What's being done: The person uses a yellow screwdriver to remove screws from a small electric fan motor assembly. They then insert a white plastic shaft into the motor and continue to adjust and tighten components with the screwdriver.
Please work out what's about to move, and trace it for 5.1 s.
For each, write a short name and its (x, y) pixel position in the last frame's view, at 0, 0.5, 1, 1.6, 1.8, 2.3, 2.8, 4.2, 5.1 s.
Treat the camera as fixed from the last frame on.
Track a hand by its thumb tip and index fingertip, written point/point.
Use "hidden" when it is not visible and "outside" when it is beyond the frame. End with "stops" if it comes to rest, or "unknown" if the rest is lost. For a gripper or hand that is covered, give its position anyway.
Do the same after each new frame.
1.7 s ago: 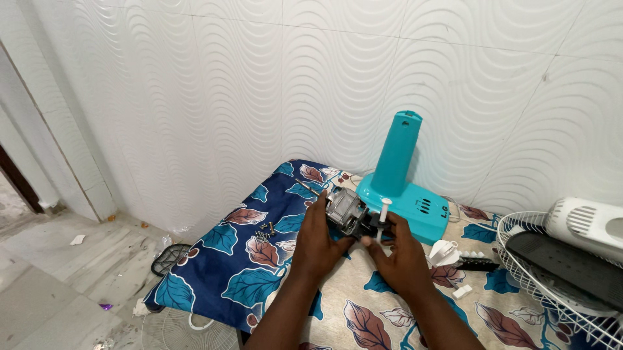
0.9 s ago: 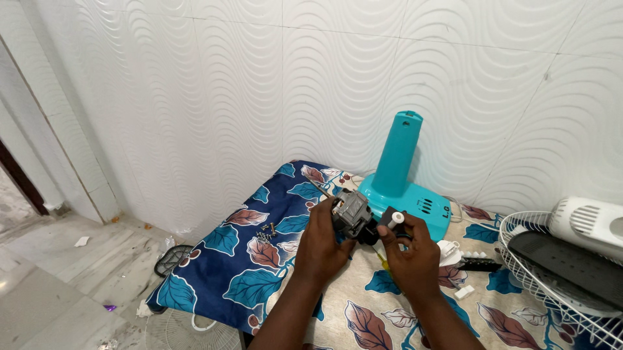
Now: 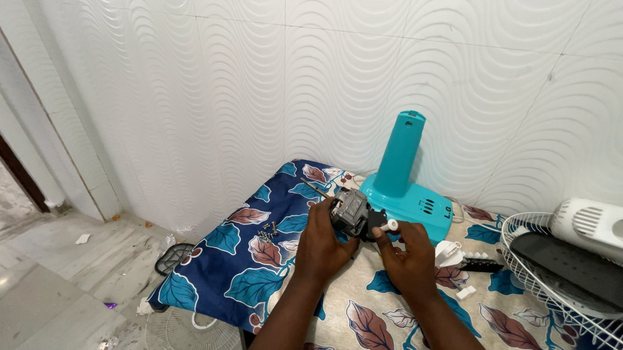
black gearbox with white plastic shaft: (380, 226) (381, 227) (382, 228) (385, 225) (386, 223) (378, 225) (374, 224) (375, 232) (369, 237)
right hand: (376, 233)/(386, 227) (373, 234)/(385, 225) (374, 233)/(385, 220) (377, 236)/(384, 218) (380, 233)/(388, 214) (372, 241)/(383, 214) (367, 244)/(379, 213) (362, 245)/(373, 221) (358, 251)/(372, 220)

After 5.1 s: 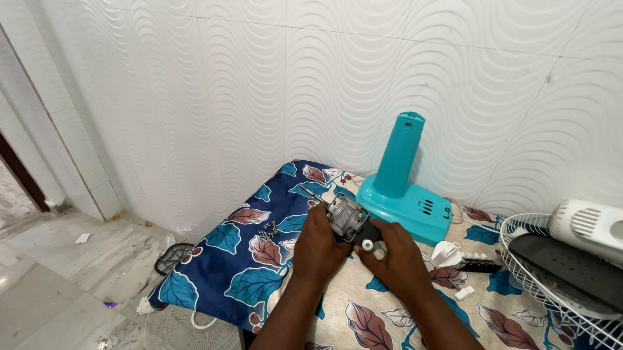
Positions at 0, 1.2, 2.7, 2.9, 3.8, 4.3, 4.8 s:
left hand: (352, 241)/(325, 203) (248, 214)/(249, 209) (266, 232)/(263, 232) (268, 228)/(262, 229) (260, 225)/(263, 222) (256, 231)/(261, 225) (262, 235)/(270, 225)

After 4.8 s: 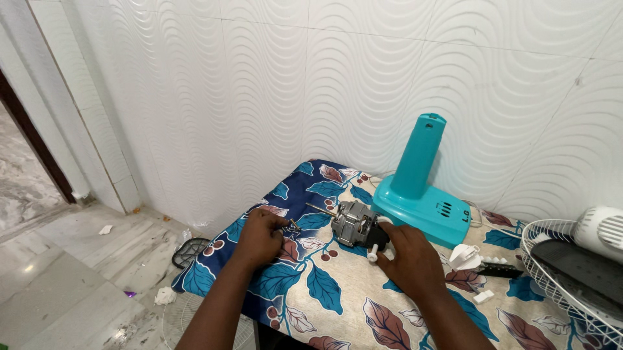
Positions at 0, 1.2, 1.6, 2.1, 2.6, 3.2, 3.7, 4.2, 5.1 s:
metal fan motor: (352, 224) (352, 224) (352, 224) (351, 224) (352, 223) (362, 221) (363, 220) (364, 221) (364, 216)
left hand: (278, 232)/(285, 222) (287, 235)/(285, 230) (290, 235)/(285, 232) (292, 225)/(284, 228) (343, 231)/(336, 225) (384, 243)/(380, 241) (389, 240)/(379, 234) (380, 242)/(380, 223) (378, 232)/(379, 219)
right hand: (377, 256)/(382, 222) (376, 256)/(382, 223) (376, 257)/(382, 223) (377, 255)/(381, 223) (378, 257)/(382, 225) (379, 251)/(384, 224) (380, 252)/(384, 225) (379, 254)/(385, 224) (410, 237)/(414, 229)

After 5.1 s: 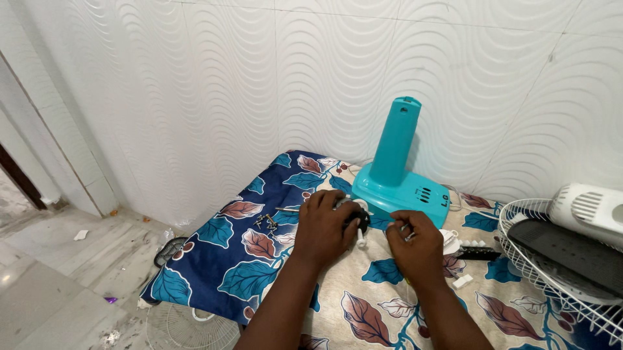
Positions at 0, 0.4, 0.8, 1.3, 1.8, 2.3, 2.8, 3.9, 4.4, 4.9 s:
yellow screwdriver: hidden hidden (389, 263) (389, 246) (389, 245) (390, 245) (391, 243) (390, 241) (388, 241) (384, 230)
right hand: (390, 225)/(393, 216) (390, 231)/(397, 240) (389, 249)/(387, 241) (389, 255)/(388, 237) (387, 253)/(389, 236) (386, 250)/(389, 234) (388, 247)/(390, 236) (389, 246)/(391, 237) (383, 247)/(387, 234) (385, 243)/(389, 232)

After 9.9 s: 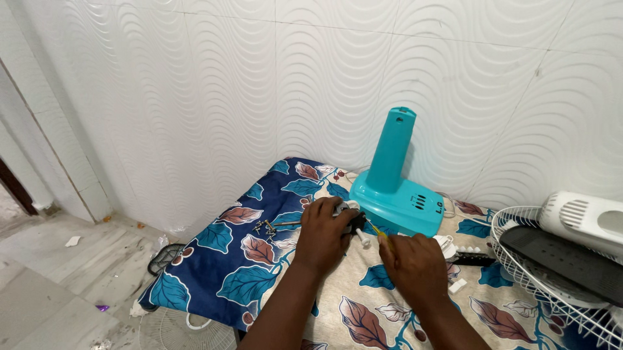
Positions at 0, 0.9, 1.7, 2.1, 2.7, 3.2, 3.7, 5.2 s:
left hand: (351, 232)/(356, 211) (349, 233)/(355, 210) (340, 235)/(347, 200) (346, 233)/(340, 194) (345, 235)/(330, 198) stops

